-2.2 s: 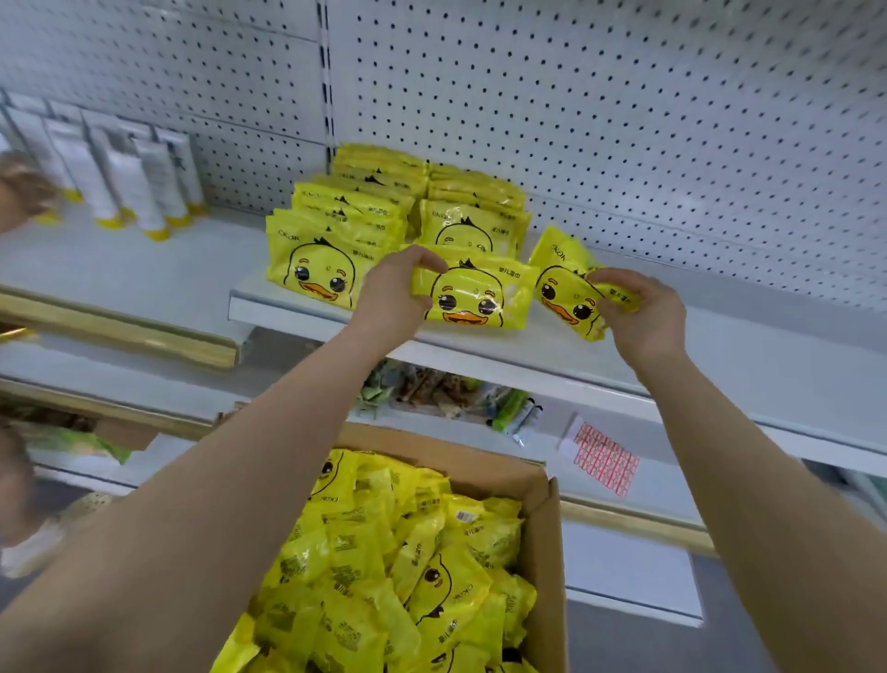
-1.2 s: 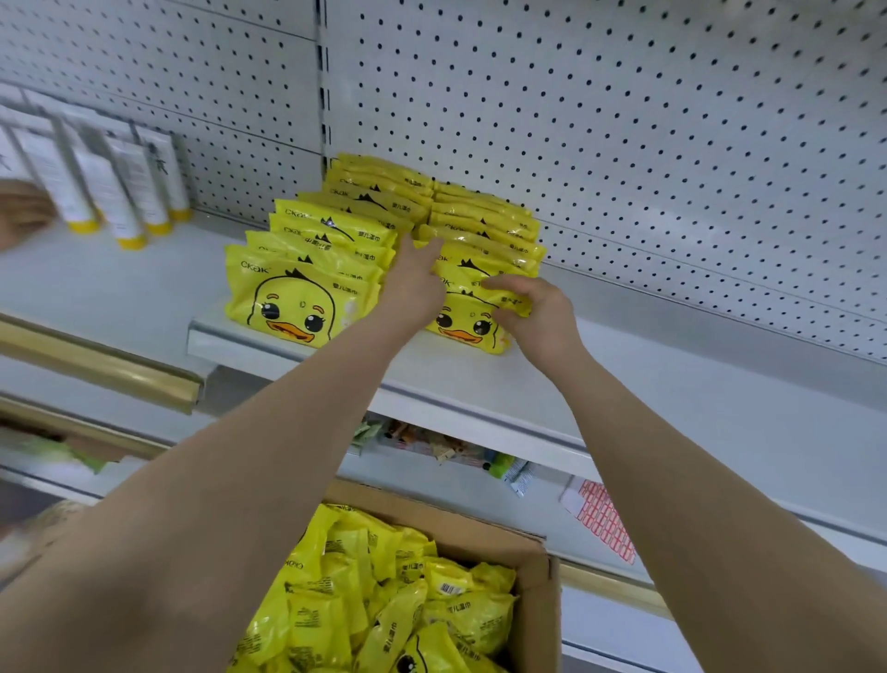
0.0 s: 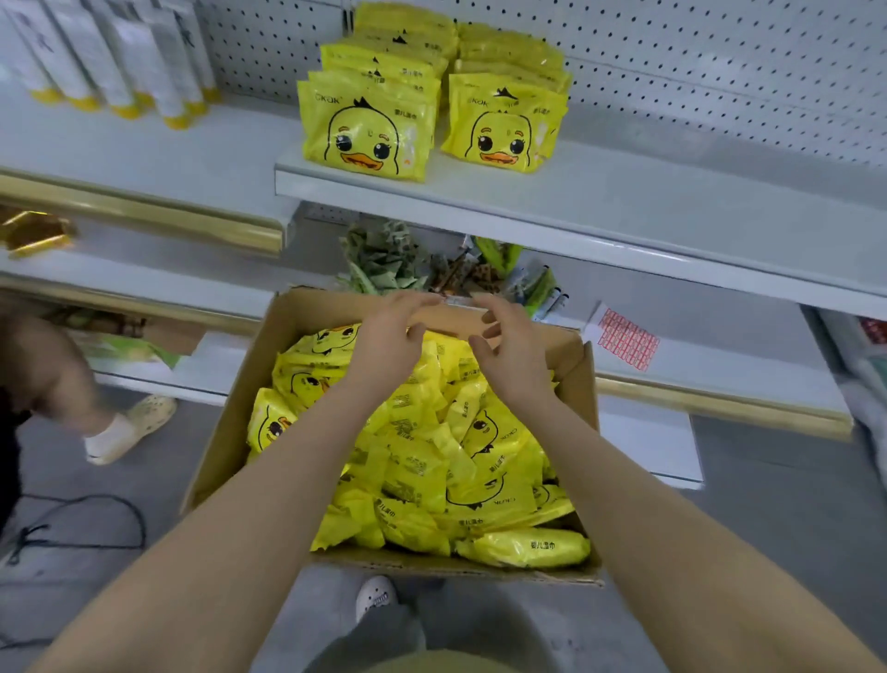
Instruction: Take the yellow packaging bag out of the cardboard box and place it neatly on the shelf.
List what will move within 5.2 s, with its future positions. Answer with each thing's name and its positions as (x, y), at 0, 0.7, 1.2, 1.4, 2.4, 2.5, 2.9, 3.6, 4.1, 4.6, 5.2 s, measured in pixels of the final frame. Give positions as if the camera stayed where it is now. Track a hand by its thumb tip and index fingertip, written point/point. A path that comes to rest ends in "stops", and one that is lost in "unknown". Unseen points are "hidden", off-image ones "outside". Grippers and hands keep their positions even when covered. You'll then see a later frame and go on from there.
yellow duck wipes pack: (274, 422) (278, 444) (314, 426) (347, 437) (359, 430) (360, 439) (353, 440) (357, 432) (361, 446) (365, 450) (392, 385)
yellow duck wipes pack: hidden hidden hidden (414, 457) (437, 454) (430, 459) (424, 480) (424, 442) (429, 444) (441, 452) (472, 363)
left hand: (417, 326)/(437, 297) (271, 468)/(262, 406) (329, 438)/(288, 427) (351, 442)/(313, 407) (357, 435)/(329, 399) (352, 444)/(327, 409) (344, 445)/(319, 413) (351, 440)/(333, 392) (350, 450)/(361, 414) (355, 459)/(361, 421) (382, 397)/(388, 355)
right hand: (473, 337)/(472, 303) (306, 438)/(318, 405) (360, 440)/(347, 396) (424, 439)/(403, 408) (453, 440)/(430, 438) (449, 452)/(432, 426) (401, 476)/(418, 417) (430, 443)/(423, 391) (432, 459)/(437, 403) (461, 480)/(459, 413) (500, 383)/(486, 352)

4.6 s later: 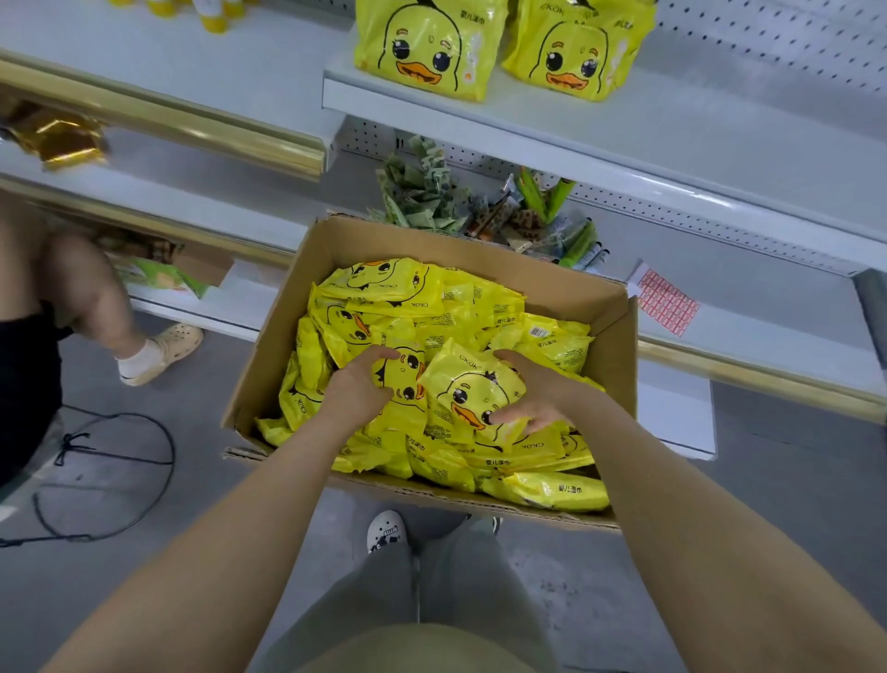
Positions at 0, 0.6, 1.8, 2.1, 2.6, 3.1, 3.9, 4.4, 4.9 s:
yellow duck wipes pack: (401, 383) (434, 319) (487, 141) (550, 95) (568, 85) (566, 71) stops
yellow duck wipes pack: (474, 393) (518, 304) (557, 58) (578, 43) (585, 35) (585, 35) hidden hidden hidden
yellow duck wipes pack: hidden hidden hidden hidden hidden hidden (451, 420) (441, 409) (477, 322)
yellow duck wipes pack: hidden hidden hidden hidden hidden hidden (510, 385) (501, 397) (560, 348)
left hand: (390, 390)/(397, 355) (423, 329)/(432, 288) (455, 134)/(504, 87) (515, 70)/(579, 4) (536, 45)/(599, 18) (532, 134)/(565, 76) (442, 411)/(472, 391) (442, 395)/(439, 388) (485, 302)/(471, 284)
right hand: (493, 420)/(493, 356) (545, 326)/(534, 293) (610, 62)/(581, 44) (650, 54)/(613, 29) (673, 94)/(657, 36) (633, 168)/(629, 121) (536, 386)/(529, 360) (515, 392)/(533, 386) (591, 336)/(580, 313)

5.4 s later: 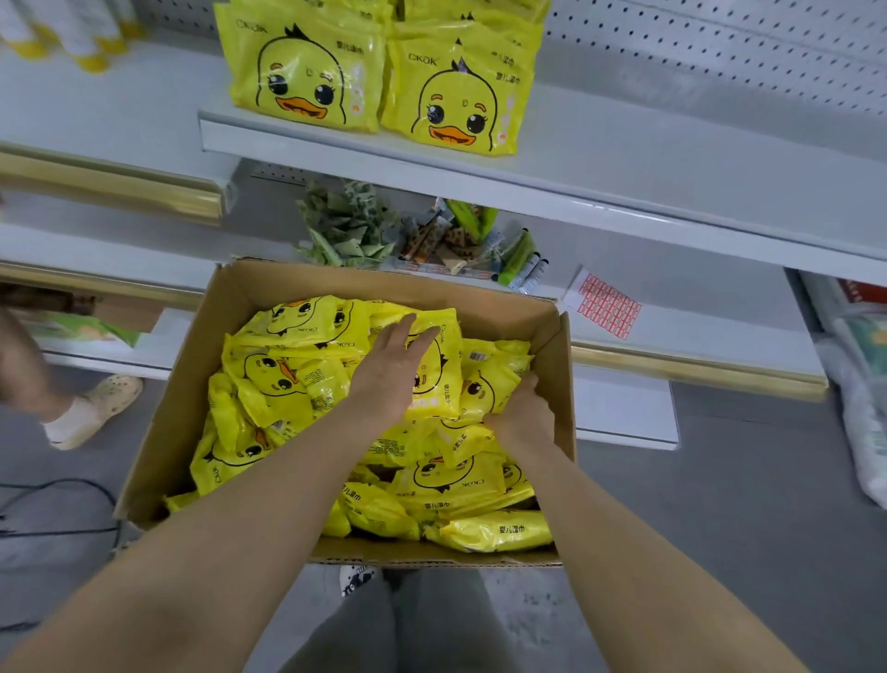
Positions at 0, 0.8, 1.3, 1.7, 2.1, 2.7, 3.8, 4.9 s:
yellow duck wipes pack: (423, 364) (439, 417) (442, 420) (453, 415) (518, 322) (630, 130) (608, 51) (614, 21)
yellow duck wipes pack: (486, 389) (476, 358) (486, 358) (502, 347) (586, 241) (698, 49) outside outside
left hand: (399, 378)/(430, 320) (440, 407)/(416, 367) (434, 404)/(444, 369) (440, 409)/(448, 384) (497, 321)/(508, 283) (588, 120)/(621, 75) (572, 56)/(588, 14) (593, 82)/(593, 28)
right hand: (490, 417)/(528, 383) (502, 390)/(479, 338) (520, 377)/(489, 344) (521, 360)/(498, 347) (608, 268)/(597, 260) (719, 65)/(701, 52) outside (641, 49)/outside

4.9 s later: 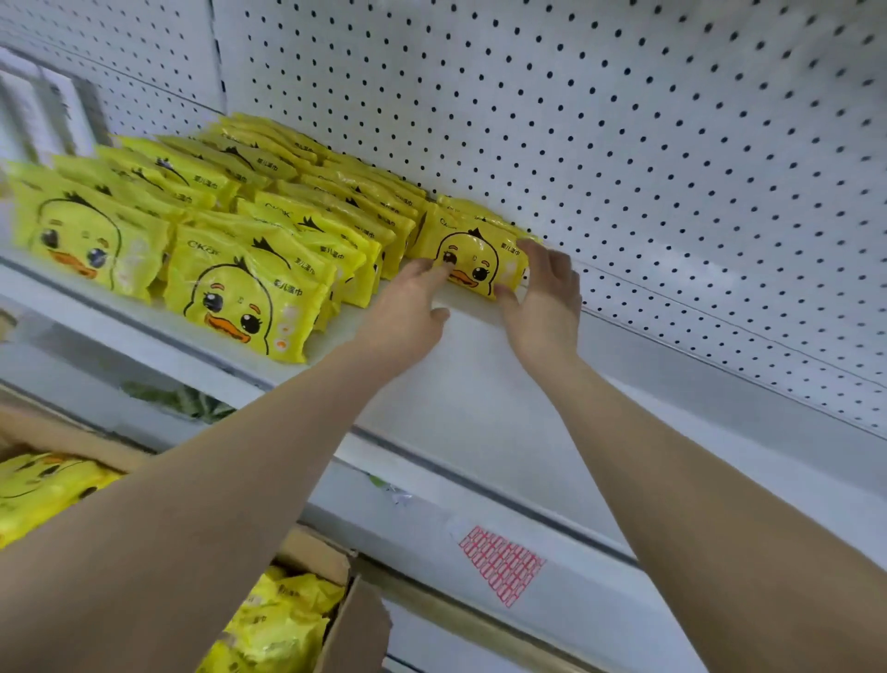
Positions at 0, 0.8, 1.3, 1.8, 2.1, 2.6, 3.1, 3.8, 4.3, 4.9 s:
yellow duck wipes pack: hidden outside (136, 665) outside outside outside outside outside outside outside
yellow duck wipes pack: hidden hidden (219, 671) outside outside outside outside outside outside (222, 572)
left hand: (439, 307)/(448, 257) (71, 653)/(111, 589) outside/(146, 631) outside/(102, 587) outside outside outside outside outside outside
right hand: (498, 287)/(517, 244) (161, 651)/(174, 585) outside (215, 655)/(217, 663) outside outside/(223, 637) outside/(195, 637) outside outside (260, 571)/(236, 537)

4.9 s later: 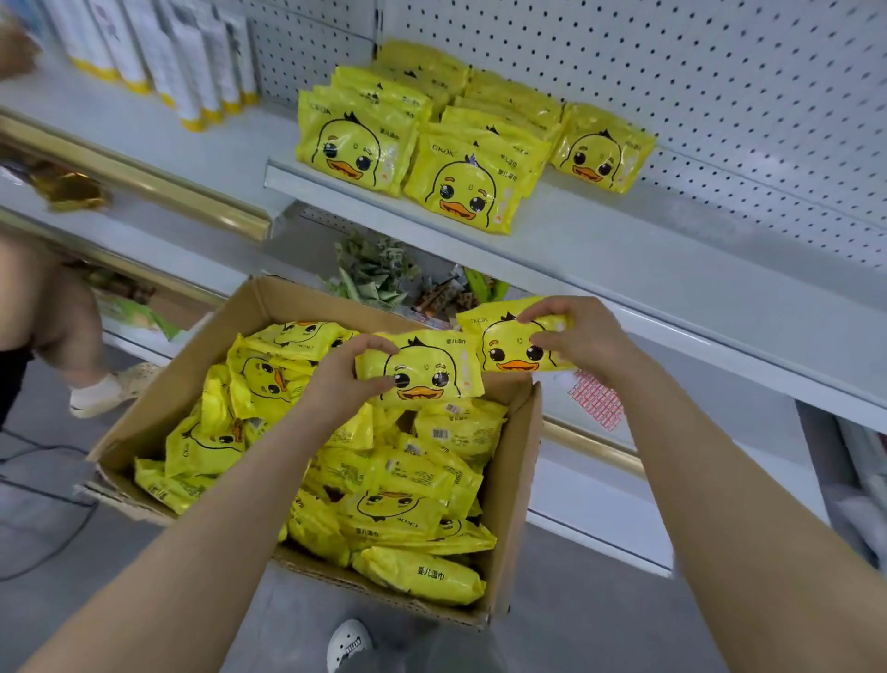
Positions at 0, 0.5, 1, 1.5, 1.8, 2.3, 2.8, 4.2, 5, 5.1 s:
yellow duck wipes pack: (421, 368) (514, 244) (596, 218) (599, 210) (598, 191) (592, 186) (604, 176) stops
yellow duck wipes pack: (517, 337) (627, 235) (645, 178) (603, 155) (610, 142) (613, 138) hidden hidden hidden hidden
yellow duck wipes pack: hidden hidden hidden hidden hidden hidden hidden (399, 512) (401, 456) (401, 459)
yellow duck wipes pack: hidden hidden hidden hidden hidden hidden hidden (407, 468) (436, 440) (439, 446)
left hand: (397, 383)/(399, 354) (495, 249)/(503, 210) (587, 219)/(598, 182) (583, 202)/(605, 169) (576, 182)/(595, 154) (567, 189)/(583, 158) (583, 214)/(594, 176) (352, 519)/(403, 491) (398, 433)/(397, 441) (400, 453)/(402, 450)
right hand: (532, 340)/(519, 320) (637, 243)/(644, 214) (657, 177)/(660, 148) (637, 163)/(623, 145) (644, 160)/(634, 141) (654, 163)/(640, 142) (649, 213)/(637, 175) (446, 479)/(439, 448) (452, 440)/(449, 447) (468, 453)/(449, 450)

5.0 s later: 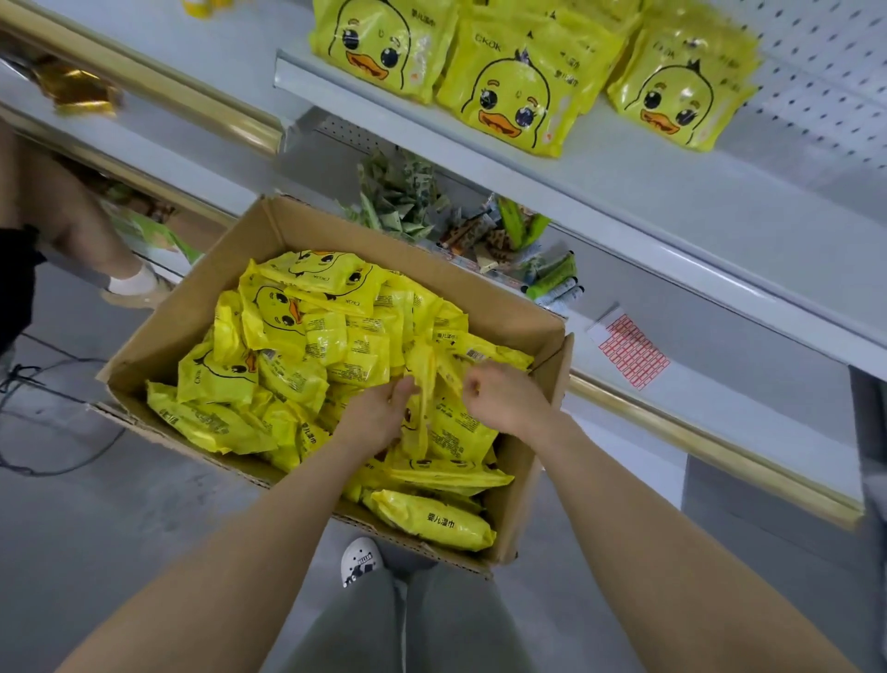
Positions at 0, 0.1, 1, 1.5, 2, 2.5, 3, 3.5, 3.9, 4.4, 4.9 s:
yellow duck wipes pack: (417, 402) (416, 405) (420, 411) (412, 408) (405, 415) (463, 300) (613, 185) (643, 161) (689, 139) (676, 118) (679, 114)
yellow duck wipes pack: (455, 389) (457, 395) (475, 404) (482, 368) (480, 380) (582, 259) (740, 138) (679, 100) (699, 78) (699, 61) hidden
left hand: (414, 379)/(413, 386) (416, 399)/(418, 395) (430, 405)/(431, 343) (392, 384)/(379, 337) (381, 417)/(396, 384) (435, 306)/(450, 261) (579, 187)/(605, 134) (605, 161)/(636, 112) (649, 138)/(685, 97) (643, 147)/(661, 81) (627, 166)/(636, 109)
right hand: (472, 390)/(468, 397) (488, 404)/(468, 400) (472, 378)/(469, 350) (502, 350)/(488, 349) (501, 387)/(478, 364) (609, 286)/(602, 242) (751, 172)/(775, 120) (699, 124)/(694, 87) (759, 82)/(738, 99) (700, 126)/(720, 98) (716, 140)/(746, 86)

